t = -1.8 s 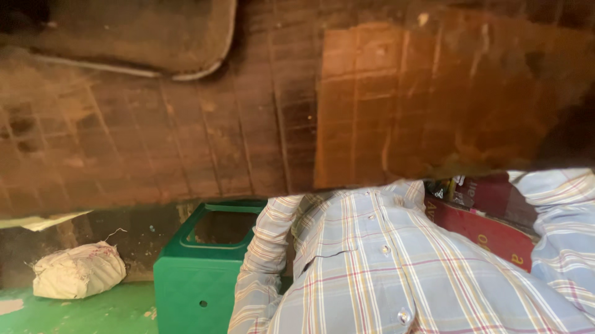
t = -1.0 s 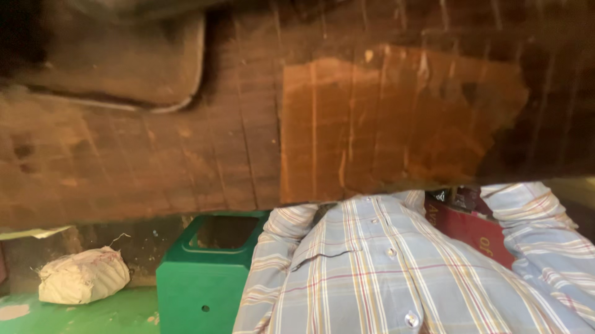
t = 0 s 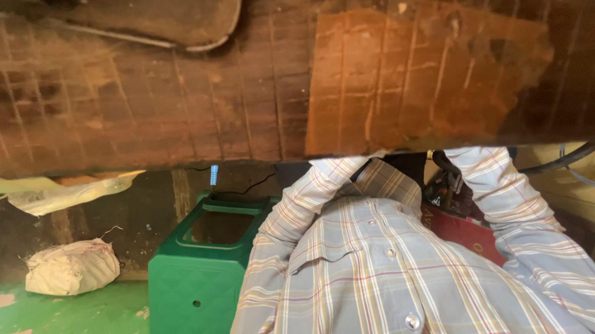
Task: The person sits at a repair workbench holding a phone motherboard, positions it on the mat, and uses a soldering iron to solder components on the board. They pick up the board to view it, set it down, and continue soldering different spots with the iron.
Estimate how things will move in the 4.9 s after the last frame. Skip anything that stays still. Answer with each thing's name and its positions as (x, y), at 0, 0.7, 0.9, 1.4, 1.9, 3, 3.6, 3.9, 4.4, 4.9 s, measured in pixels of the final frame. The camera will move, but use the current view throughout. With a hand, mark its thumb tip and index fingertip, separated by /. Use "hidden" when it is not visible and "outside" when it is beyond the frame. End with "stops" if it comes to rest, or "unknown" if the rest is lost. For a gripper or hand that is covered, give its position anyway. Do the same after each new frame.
blue-handled soldering iron: (214, 173) (214, 173) (214, 173) (214, 173) (214, 173) (214, 173) (214, 173) (214, 173) (262, 164) (306, 76)
metal tweezers: hidden hidden hidden hidden (481, 100) (492, 80) (450, 49) (473, 62) stops
right hand: (424, 87)/(443, 54) (419, 62)/(437, 26) (417, 68)/(435, 31) (468, 102)/(478, 84) (487, 107)/(488, 100) (522, 65)/(485, 71) (435, 55)/(445, 55) (254, 162)/(226, 143) (315, 159)/(326, 145) (329, 62)/(332, 56)

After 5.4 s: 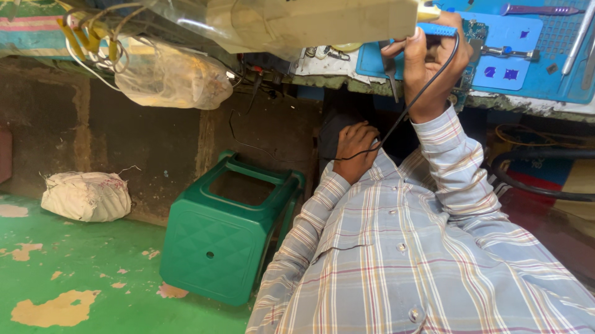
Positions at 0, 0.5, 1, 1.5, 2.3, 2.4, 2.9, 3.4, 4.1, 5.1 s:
blue-handled soldering iron: (423, 29) (422, 26) (439, 26) (543, 125) (509, 184) (511, 182) (521, 164) (362, 117) (330, 108) (300, 80)
left hand: (385, 138)/(382, 126) (384, 137)/(382, 126) (385, 138)/(382, 126) (375, 156)/(375, 150) (413, 97)/(421, 71) (415, 97)/(426, 69) (421, 98)/(424, 71) (355, 151)/(352, 142) (334, 152)/(333, 144) (268, 160)/(280, 144)
right hand: (417, 29)/(415, 24) (416, 27)/(416, 21) (480, 36)/(476, 30) outside/(559, 142) (531, 210)/(520, 193) (534, 207)/(522, 192) (551, 191)/(533, 175) (368, 138)/(382, 128) (333, 124)/(339, 119) (287, 116)/(287, 101)

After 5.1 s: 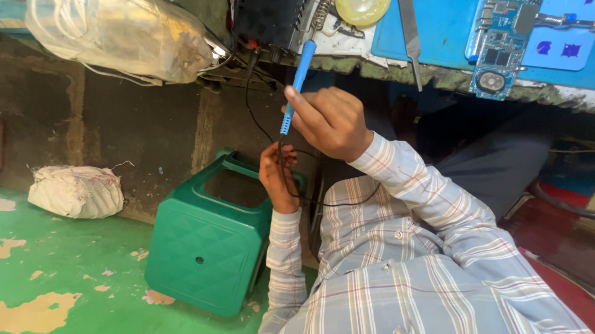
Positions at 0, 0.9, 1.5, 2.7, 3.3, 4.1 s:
blue-handled soldering iron: (304, 63) (292, 67) stops
metal tweezers: outside outside outside (492, 110) (494, 107) hidden
left hand: (267, 159)/(280, 142) (299, 205)/(262, 183) (446, 103)/(443, 61) (450, 103)/(455, 38) (446, 113)/(477, 19) (454, 114)/(474, 24)
right hand: (288, 108)/(288, 90) outside outside (483, 121)/(492, 105) (481, 116)/(494, 101) (529, 87)/(525, 91)

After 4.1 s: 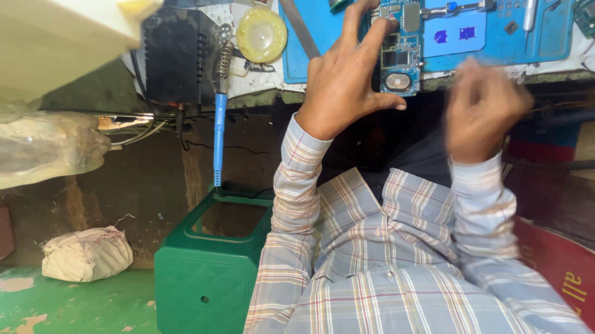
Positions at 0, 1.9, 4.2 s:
double-ended metal spudger: hidden (429, 93) (452, 104)
left hand: (403, 107)/(390, 22) (392, 100)/(386, 15) unknown
right hand: (464, 66)/(462, 69) (445, 99)/(443, 80) (449, 110)/(458, 98)

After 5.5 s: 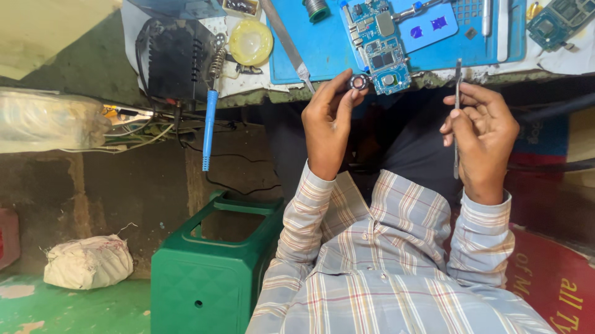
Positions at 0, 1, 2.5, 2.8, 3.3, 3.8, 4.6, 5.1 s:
double-ended metal spudger: (457, 119) (472, 171) (438, 142) (445, 138) (530, 94) (479, 15) (484, 34) (484, 34)
left hand: (352, 92)/(351, 70) (388, 111)/(395, 100) (380, 93)/(395, 104) (378, 90)/(397, 98) (380, 92)/(396, 97) (380, 98)/(387, 97) (382, 124)/(382, 121) (376, 112)/(374, 108)
right hand: (454, 112)/(462, 87) (459, 177)/(449, 168) (417, 124)/(420, 111) (431, 117)/(434, 107) (527, 83)/(508, 88) (483, 39)/(490, 30) (512, 303)/(528, 294) unknown

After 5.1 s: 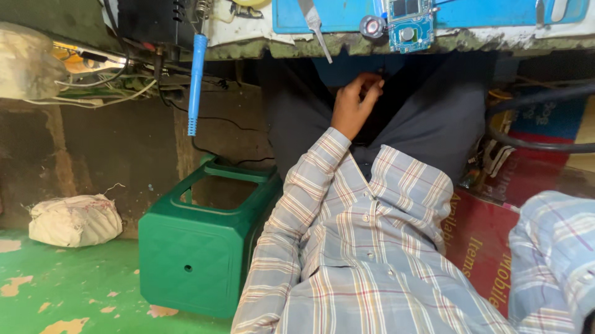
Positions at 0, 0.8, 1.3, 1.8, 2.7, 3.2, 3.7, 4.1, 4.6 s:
blue-handled soldering iron: (198, 58) (198, 58) (297, 152) (521, 150) (569, 49) (517, 35) (495, 49) stops
left hand: (386, 79)/(384, 75) (418, 75)/(412, 68) (396, 101)/(387, 87) (349, 175)/(355, 163) (349, 163)/(344, 142) (358, 163)/(364, 151) (373, 133)/(375, 126) (377, 137)/(377, 127) (378, 138)/(377, 127)

